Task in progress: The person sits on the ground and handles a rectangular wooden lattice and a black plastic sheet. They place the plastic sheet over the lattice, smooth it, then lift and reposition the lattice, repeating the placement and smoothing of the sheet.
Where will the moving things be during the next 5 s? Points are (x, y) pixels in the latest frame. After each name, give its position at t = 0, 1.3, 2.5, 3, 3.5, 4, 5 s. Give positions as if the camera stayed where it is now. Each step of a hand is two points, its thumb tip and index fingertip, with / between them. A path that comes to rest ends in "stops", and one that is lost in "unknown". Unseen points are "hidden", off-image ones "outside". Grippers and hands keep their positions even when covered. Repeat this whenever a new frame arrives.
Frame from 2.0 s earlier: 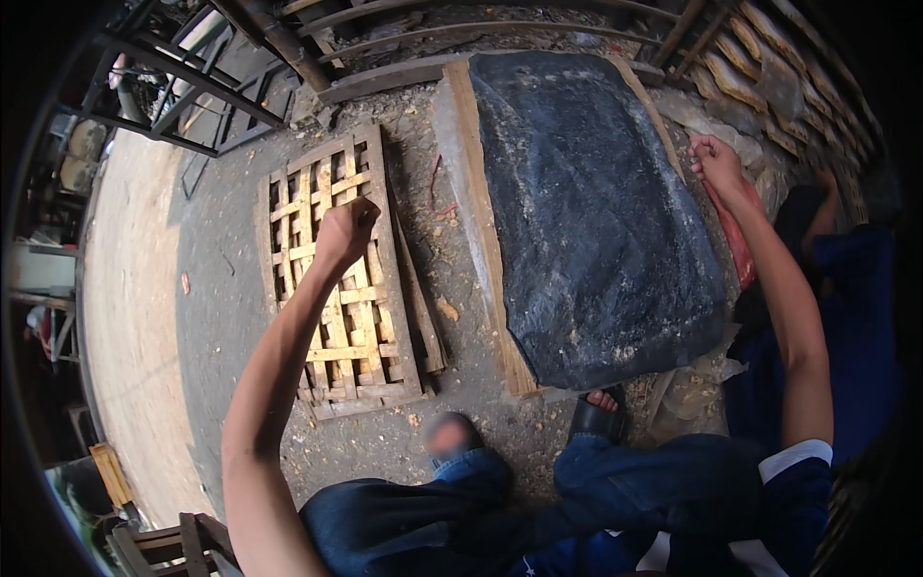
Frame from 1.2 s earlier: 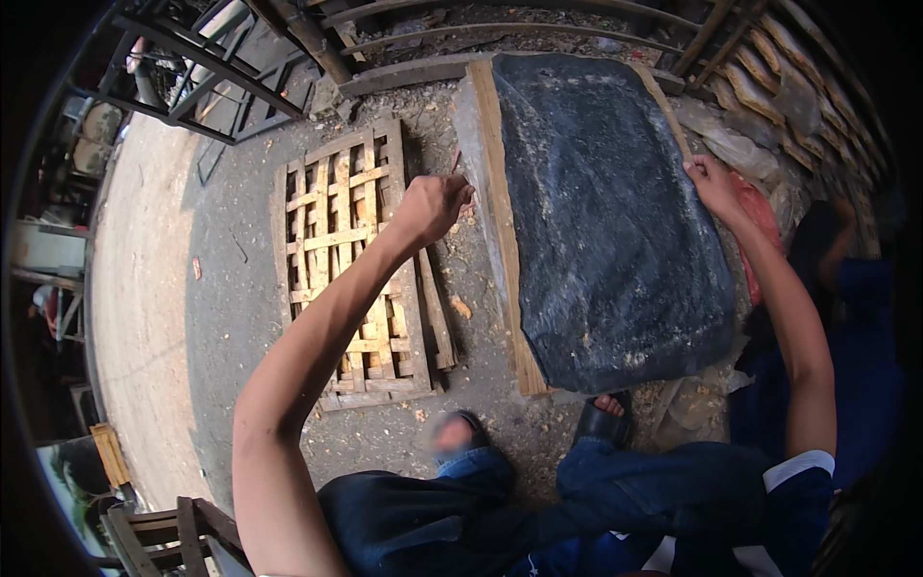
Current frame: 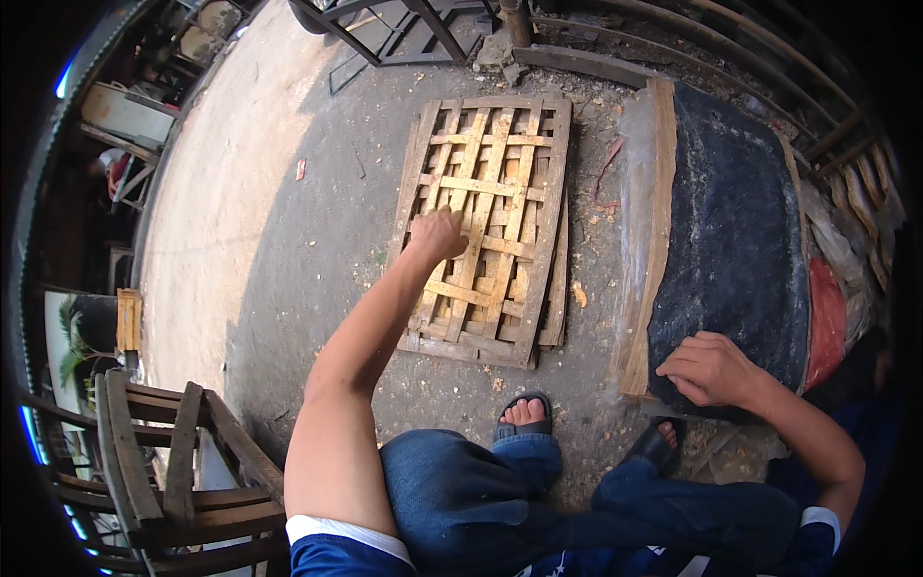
black plastic sheet: (728, 238) (731, 248) (725, 264) (722, 266) (722, 263) (716, 261) (713, 261)
left hand: (462, 239)/(454, 223) (537, 169)/(527, 168) (639, 366)/(673, 332) (632, 367)/(666, 334) (633, 356)/(666, 324) (675, 328)/(704, 308) (653, 330)/(680, 294)
right hand: (679, 379)/(667, 374) (692, 379)/(684, 373) (685, 367)/(687, 317) (785, 279)/(796, 247) (774, 215)/(784, 187) (708, 306)/(711, 261) (703, 313)/(705, 266)

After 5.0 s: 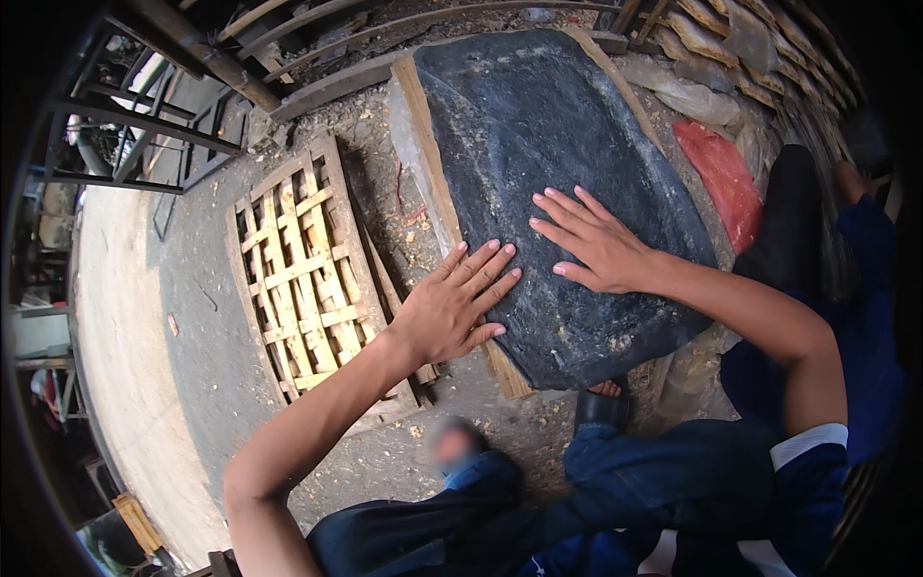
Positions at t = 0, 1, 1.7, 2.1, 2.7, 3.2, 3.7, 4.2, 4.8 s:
right hand: (560, 268)/(535, 223) (552, 156)/(533, 114) (516, 136)/(501, 95) (504, 181)/(475, 144) (520, 159)/(494, 120) (586, 87)/(587, 57) (519, 272)/(477, 238) (563, 188)/(540, 148) (507, 101)/(493, 73)

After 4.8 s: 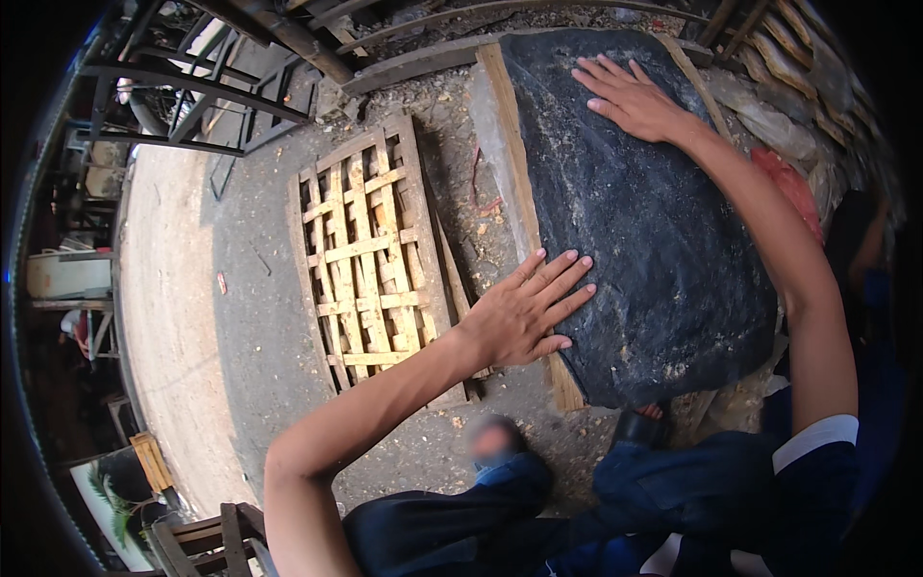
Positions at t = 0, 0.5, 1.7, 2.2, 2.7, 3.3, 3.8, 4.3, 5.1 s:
right hand: (593, 103)/(580, 72) (564, 130)/(548, 91) (697, 110)/(699, 78) (640, 157)/(632, 111) (635, 301)/(601, 262) (613, 320)/(578, 280) (667, 181)/(655, 131) (680, 150)/(671, 107) (632, 254)/(607, 212)

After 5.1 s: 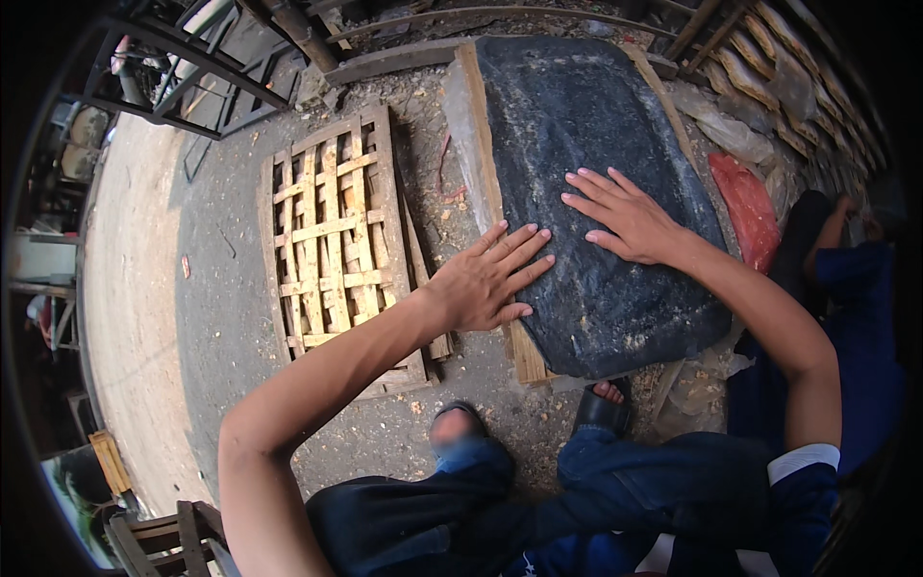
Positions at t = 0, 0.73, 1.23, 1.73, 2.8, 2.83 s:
right hand: (591, 236)/(568, 196) (639, 171)/(624, 136) (644, 171)/(638, 136) (618, 180)/(606, 143) (630, 126)/(631, 96) (630, 130)/(631, 98)

